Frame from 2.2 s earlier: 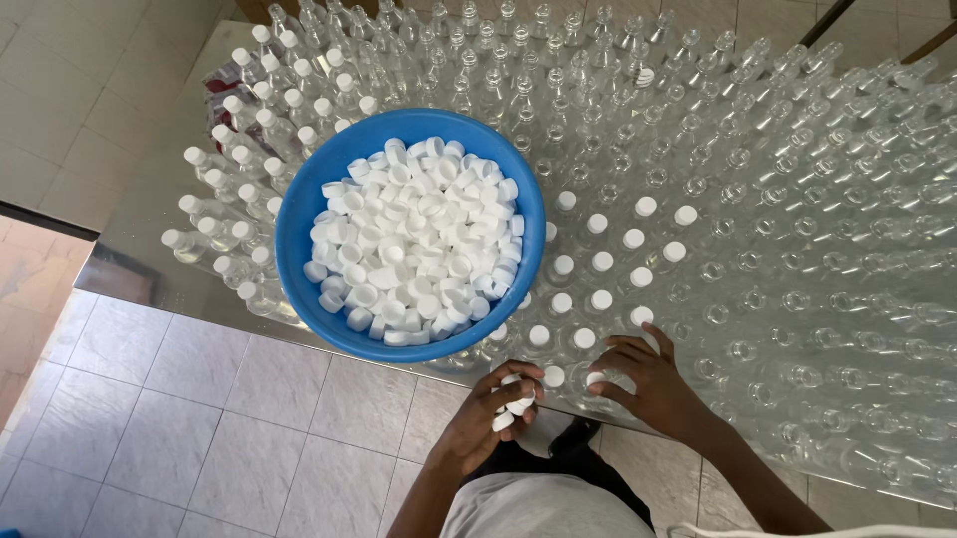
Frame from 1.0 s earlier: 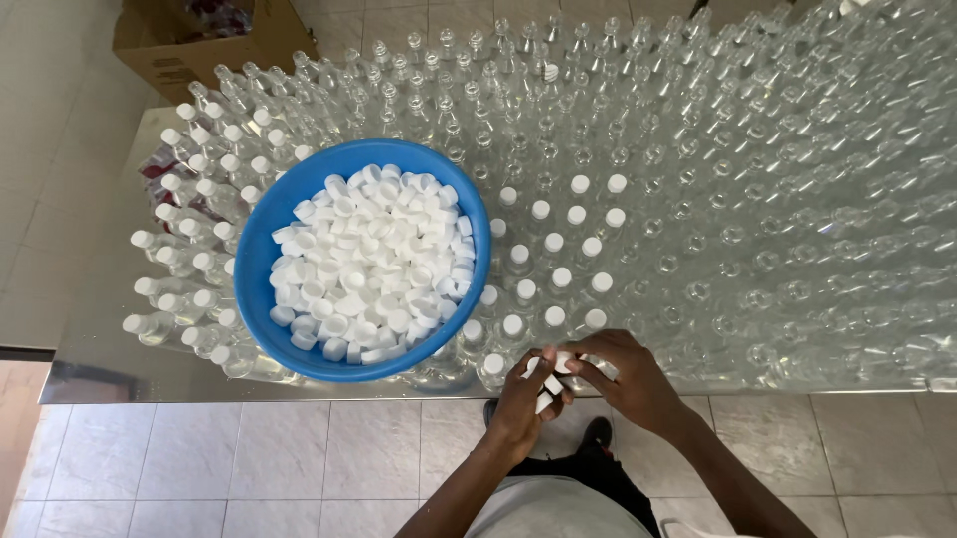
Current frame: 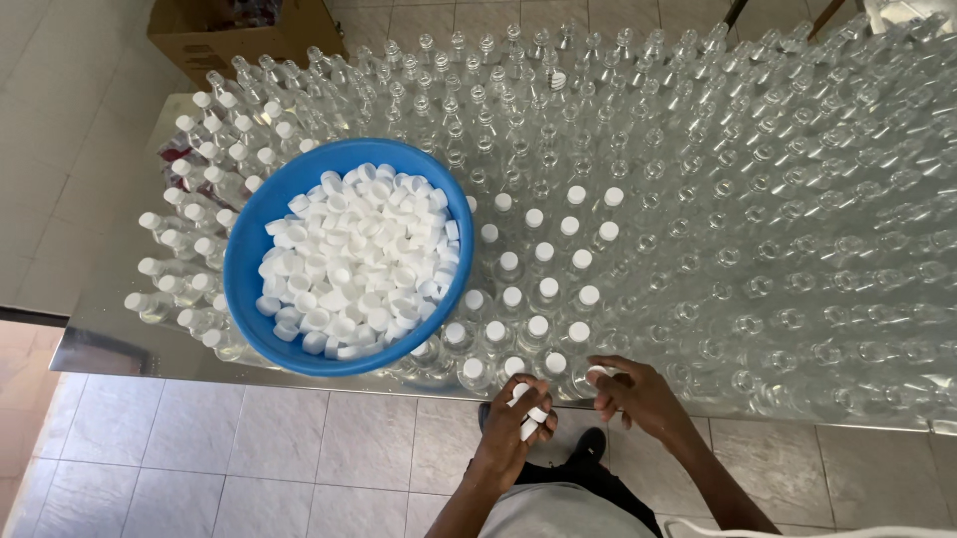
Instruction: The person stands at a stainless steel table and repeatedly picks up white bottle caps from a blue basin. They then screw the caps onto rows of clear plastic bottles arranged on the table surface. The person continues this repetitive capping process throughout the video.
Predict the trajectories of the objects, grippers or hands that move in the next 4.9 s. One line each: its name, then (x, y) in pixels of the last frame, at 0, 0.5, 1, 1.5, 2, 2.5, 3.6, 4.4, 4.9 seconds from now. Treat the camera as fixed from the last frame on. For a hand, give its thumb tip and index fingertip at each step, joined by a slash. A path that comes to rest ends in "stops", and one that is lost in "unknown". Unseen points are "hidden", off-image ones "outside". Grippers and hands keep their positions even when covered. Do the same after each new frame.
white bottle cap: hidden hidden (590, 394) (626, 340) (618, 338) (618, 335) (622, 342) stops
handful of white bottle caps: (529, 414) (550, 402) (575, 401) (569, 417) (552, 404) (562, 402) (517, 400) (559, 378) (623, 373)
left hand: (547, 385)/(535, 393) (567, 371)/(564, 381) (593, 365)/(587, 371) (585, 376)/(578, 386) (557, 364)/(570, 359) (577, 366)/(578, 371) (518, 352)/(535, 374) (579, 355)/(578, 347) (606, 328)/(610, 306)
right hand: (591, 376)/(585, 364) (595, 368)/(583, 363) (602, 404)/(599, 387) (627, 341)/(620, 331) (618, 333)/(610, 333) (620, 338)/(617, 322) (624, 297)/(621, 301) (627, 311)/(617, 304) (642, 323)/(624, 300)

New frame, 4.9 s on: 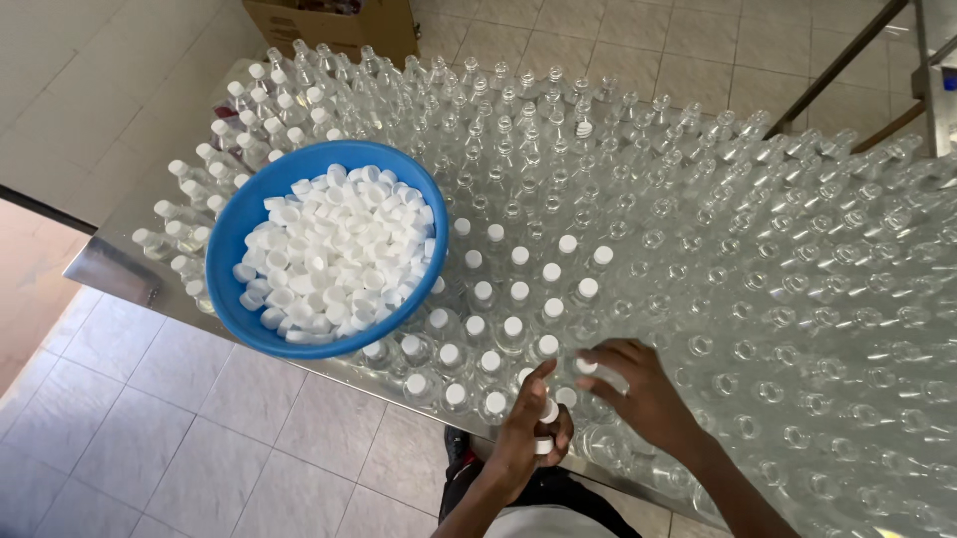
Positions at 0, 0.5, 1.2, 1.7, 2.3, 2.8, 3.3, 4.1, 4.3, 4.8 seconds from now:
white bottle cap: hidden hidden hidden (470, 383) (569, 342) (638, 313) (627, 302) stops
handful of white bottle caps: (546, 429) (532, 413) (447, 392) hidden hidden hidden hidden hidden hidden hidden
left hand: (537, 380)/(558, 359) (539, 360)/(546, 342) (458, 379)/(463, 360) (481, 366)/(486, 354) (552, 385)/(545, 343) (546, 383)/(547, 337) (416, 378)/(443, 368) (330, 257)/(275, 209) (342, 254)/(297, 194) (303, 227)/(278, 195)
right hand: (585, 385)/(577, 357) (589, 346)/(591, 322) (590, 327)/(586, 319) (586, 326)/(589, 328) (570, 402)/(562, 356) (637, 325)/(633, 298) (622, 310)/(626, 299) (625, 303)/(621, 308) (625, 303)/(621, 308) (621, 303)/(625, 289)

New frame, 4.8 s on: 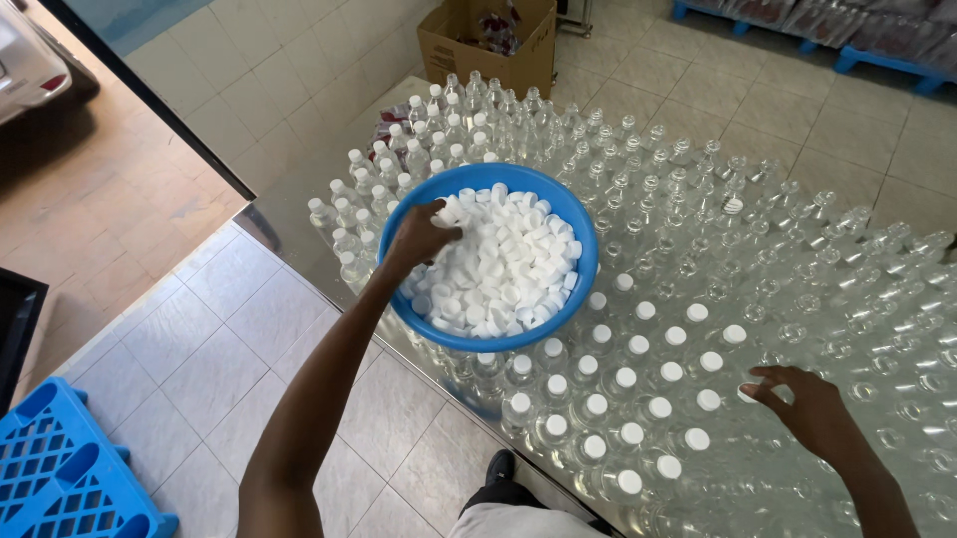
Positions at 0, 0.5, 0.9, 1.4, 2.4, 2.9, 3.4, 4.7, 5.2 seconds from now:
white bottle cap: hidden hidden (496, 253) (680, 294) (775, 358) stops
white bottle cap: hidden hidden hidden hidden hidden hidden (697, 410) (806, 371) (816, 372)
handful of white bottle caps: (447, 218) (487, 269) (475, 276) (466, 266) (616, 356) (657, 407) (657, 425) (653, 432) (683, 462)
left hand: (461, 234)/(446, 201) (510, 252)/(517, 244) (488, 234)/(507, 256) (462, 226)/(486, 243) (605, 308)/(635, 325) (664, 363)/(679, 382) (672, 377)/(684, 400) (659, 388)/(675, 412) (711, 419)/(719, 446)
right hand: (746, 388)/(749, 375) (574, 290)/(571, 255) (489, 266)/(487, 237) (661, 306)/(678, 274) (769, 355)/(761, 352) (771, 347)/(776, 335) (707, 417)/(690, 391) (804, 361)/(798, 363) (724, 454)/(712, 425)

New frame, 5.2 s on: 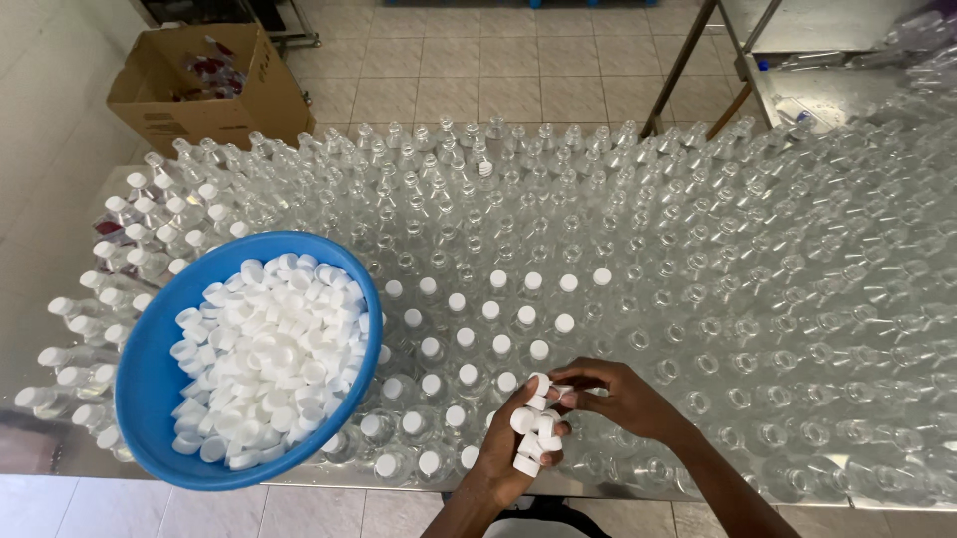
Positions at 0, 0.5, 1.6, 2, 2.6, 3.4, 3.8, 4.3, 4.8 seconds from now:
white bottle cap: (556, 393) (601, 298) (595, 306) stops
handful of white bottle caps: (534, 430) (519, 433) (509, 424) (508, 421) (532, 431) (567, 451) (575, 454) (575, 456) (555, 465)
left hand: (536, 379)/(554, 396) (517, 383)/(534, 397) (502, 380)/(522, 394) (500, 376)/(518, 389) (528, 380)/(548, 393) (568, 396)/(585, 413) (568, 404)/(586, 414) (566, 405)/(586, 415) (554, 401)/(573, 420)
right hand: (561, 399)/(545, 378) (603, 305)/(595, 290) (596, 296)/(597, 310) (598, 301)/(586, 305) (588, 313)/(590, 295) (630, 310)/(625, 291) (632, 295)/(629, 293) (627, 301)/(617, 296) (568, 449)/(547, 419)

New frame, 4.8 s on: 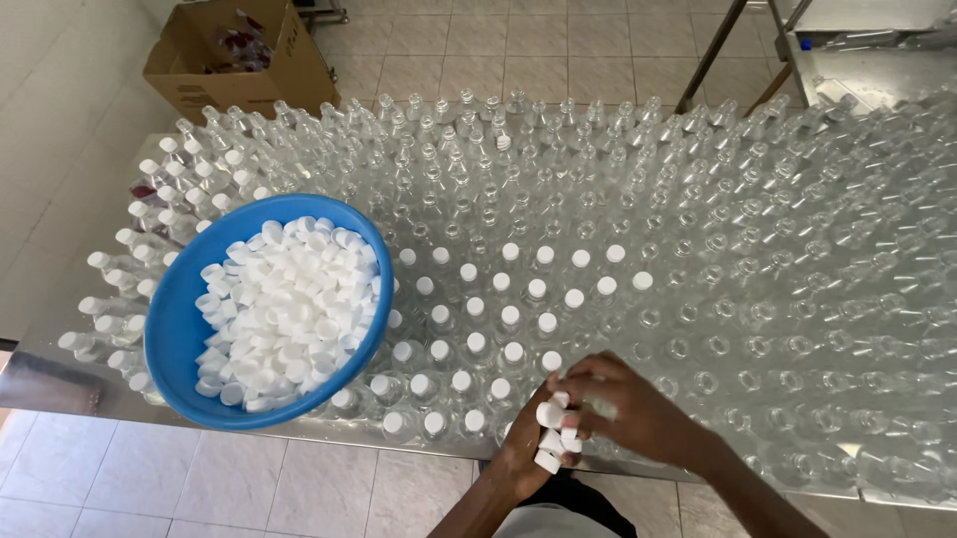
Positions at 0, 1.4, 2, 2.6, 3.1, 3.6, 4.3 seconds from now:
white bottle cap: (559, 399) (644, 248) stops
white bottle cap: hidden hidden hidden (630, 431) (678, 275) stops
handful of white bottle caps: (555, 435) (579, 431) (580, 432) (608, 462) (574, 447) (570, 437) (585, 406)
left hand: (557, 373)/(575, 393) (557, 386)/(582, 388) (565, 382)/(589, 399) (626, 410)/(637, 429) (567, 390)/(589, 399) (545, 379)/(572, 400) (569, 355)/(579, 376)
right hand: (567, 418)/(549, 390) (640, 243)/(636, 240) (644, 239)/(645, 223) (632, 445)/(625, 427) (677, 279)/(672, 266) (673, 267)/(668, 265) (645, 380)/(618, 363)

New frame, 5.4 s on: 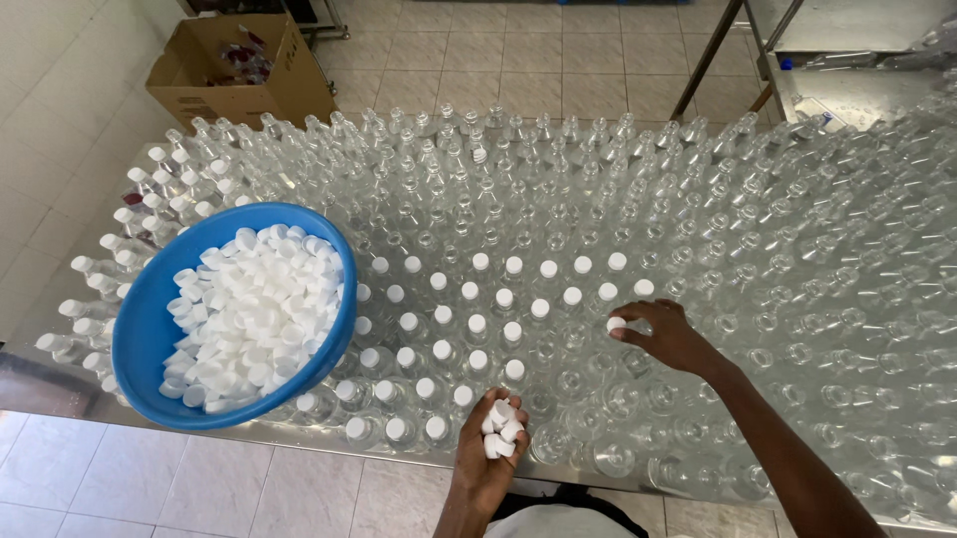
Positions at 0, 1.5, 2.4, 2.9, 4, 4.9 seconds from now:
handful of white bottle caps: (501, 429) (530, 432) (519, 416) (520, 425) (513, 436) (503, 434)
left hand: (493, 392)/(501, 395) (537, 400)/(542, 387) (518, 387)/(513, 383) (521, 393)/(534, 391) (508, 396)/(522, 404) (505, 391)/(505, 408)
right hand: (614, 333)/(611, 321) (580, 359)/(567, 337) (570, 331)/(568, 328) (570, 331)/(569, 306) (544, 351)/(543, 334) (533, 349)/(542, 355)

